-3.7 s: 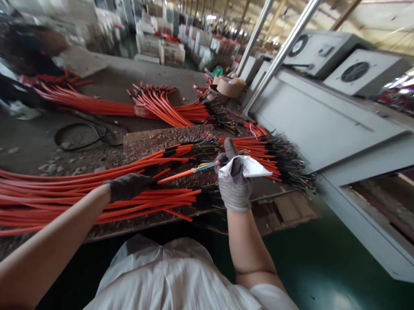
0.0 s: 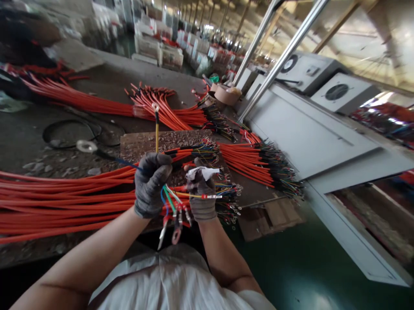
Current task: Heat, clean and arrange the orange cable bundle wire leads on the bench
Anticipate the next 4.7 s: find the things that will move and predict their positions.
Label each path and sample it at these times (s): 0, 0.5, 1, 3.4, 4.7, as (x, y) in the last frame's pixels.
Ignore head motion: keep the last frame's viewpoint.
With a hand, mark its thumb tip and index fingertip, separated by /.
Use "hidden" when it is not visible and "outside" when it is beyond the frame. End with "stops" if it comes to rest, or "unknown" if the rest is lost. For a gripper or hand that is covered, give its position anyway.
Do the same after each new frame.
white cloth: (203, 173) (182, 213) (183, 192) (249, 179) (252, 162)
orange cable with wire leads: (165, 185) (162, 203) (149, 195) (185, 188) hidden
left hand: (166, 163)/(162, 158) (136, 192)/(163, 173) (163, 155)/(157, 146) unknown
right hand: (197, 169)/(191, 167) (176, 201)/(170, 198) (174, 185)/(167, 194) (243, 170)/(235, 161) (245, 154)/(232, 151)

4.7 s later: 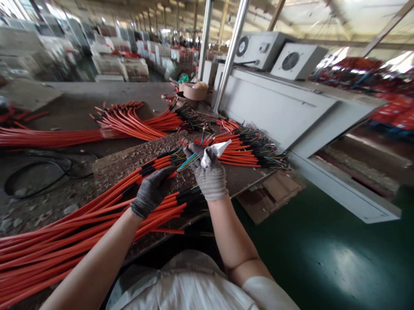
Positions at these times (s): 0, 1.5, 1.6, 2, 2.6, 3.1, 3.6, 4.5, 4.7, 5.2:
white cloth: (215, 152) (188, 178) (183, 192) (165, 216) (167, 185) (129, 221) (179, 216) (182, 201) (175, 198) (191, 181)
orange cable with wire leads: (173, 174) (132, 193) (137, 198) (143, 219) (112, 211) (108, 217) (138, 214) (149, 204) stops
left hand: (175, 175)/(177, 170) (141, 171)/(140, 158) (129, 185)/(140, 170) (104, 214)/(136, 180) (102, 171)/(104, 165) (98, 157)/(116, 161) unknown
right hand: (206, 147)/(194, 148) (178, 177)/(176, 174) (172, 187)/(168, 184) (155, 206)/(149, 206) (153, 186)/(152, 190) (134, 200)/(124, 196) (161, 216)/(161, 214) (173, 194)/(170, 188) (167, 191)/(162, 187) (179, 179)/(178, 183)

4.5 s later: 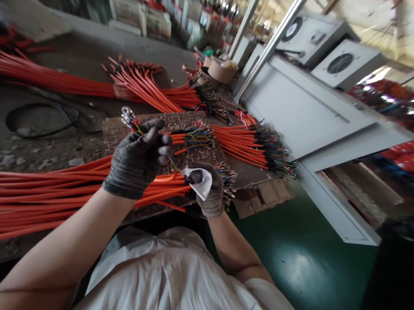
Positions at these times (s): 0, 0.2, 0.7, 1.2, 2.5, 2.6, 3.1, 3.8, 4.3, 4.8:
white cloth: (201, 182) (194, 178) (212, 164) (252, 150) (223, 135) (220, 134) (216, 148) (210, 179) (192, 188) (186, 147)
orange cable with wire leads: (169, 177) (169, 177) (173, 176) (177, 160) hidden hidden hidden hidden hidden hidden
orange cable with wire leads: hidden hidden hidden hidden (178, 140) (174, 144) (182, 143) (171, 174) (167, 176) (141, 155)
left hand: (160, 131)/(162, 126) (164, 124)/(163, 121) (190, 140)/(186, 126) unknown
right hand: (192, 172)/(190, 166) (187, 168)/(183, 163) (201, 159)/(197, 163) (248, 143)/(230, 136) (219, 130)/(199, 129) (216, 130)/(201, 131) (222, 142)/(199, 135) (197, 171)/(193, 167) (179, 179)/(177, 174) (175, 141)/(174, 138)

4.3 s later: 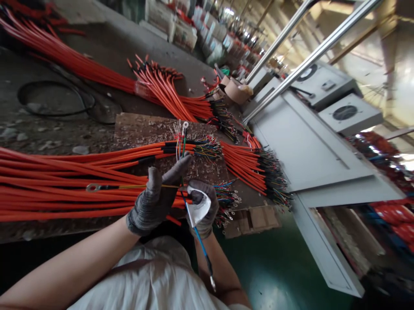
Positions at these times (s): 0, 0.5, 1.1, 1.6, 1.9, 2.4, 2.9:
white cloth: (199, 206) (206, 165) (182, 166) (206, 214) (210, 218) (199, 210) (255, 180)
orange cable with wire leads: (179, 189) (166, 168) (163, 166) (176, 188) (182, 194) (182, 193) (186, 172)
left hand: (157, 163)/(194, 160) (202, 139)/(202, 131) (177, 114)/(177, 116) (199, 258)/(209, 231) (198, 281)/(214, 250) (197, 281)/(211, 249) (164, 170)/(164, 168)
right hand: (188, 193)/(186, 188) (196, 157)/(195, 153) (179, 153)/(171, 145) (190, 205)/(189, 200) (199, 209)/(191, 206) (193, 202)/(190, 199) (248, 171)/(236, 163)

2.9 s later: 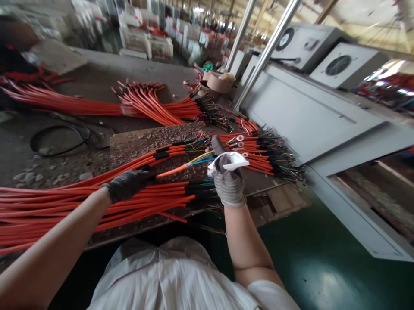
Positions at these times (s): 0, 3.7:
white cloth: (230, 162) (207, 152)
left hand: (157, 176)/(157, 174) (178, 135)/(180, 131)
right hand: (220, 155)/(210, 151) (199, 153)/(190, 153)

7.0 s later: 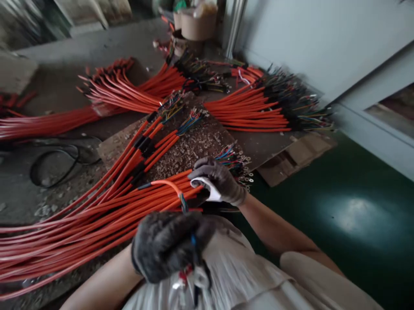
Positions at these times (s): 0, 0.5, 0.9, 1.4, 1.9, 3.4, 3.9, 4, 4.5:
white cloth: (208, 188) (245, 125) (311, 145) (211, 122) (237, 120) (193, 205) (184, 197) (180, 192) (159, 167)
orange cable with wire leads: (169, 184) (171, 165) (185, 177) hidden hidden hidden hidden hidden hidden
orange cable with wire leads: hidden hidden hidden (180, 139) (167, 162) (153, 198) (149, 190) (128, 189) (130, 182)
right hand: (191, 187)/(189, 186) (221, 112)/(204, 119) (270, 126)/(263, 124) (201, 113)/(193, 121) (208, 118)/(199, 127) (172, 184)/(166, 184) (167, 181)/(163, 176) unknown

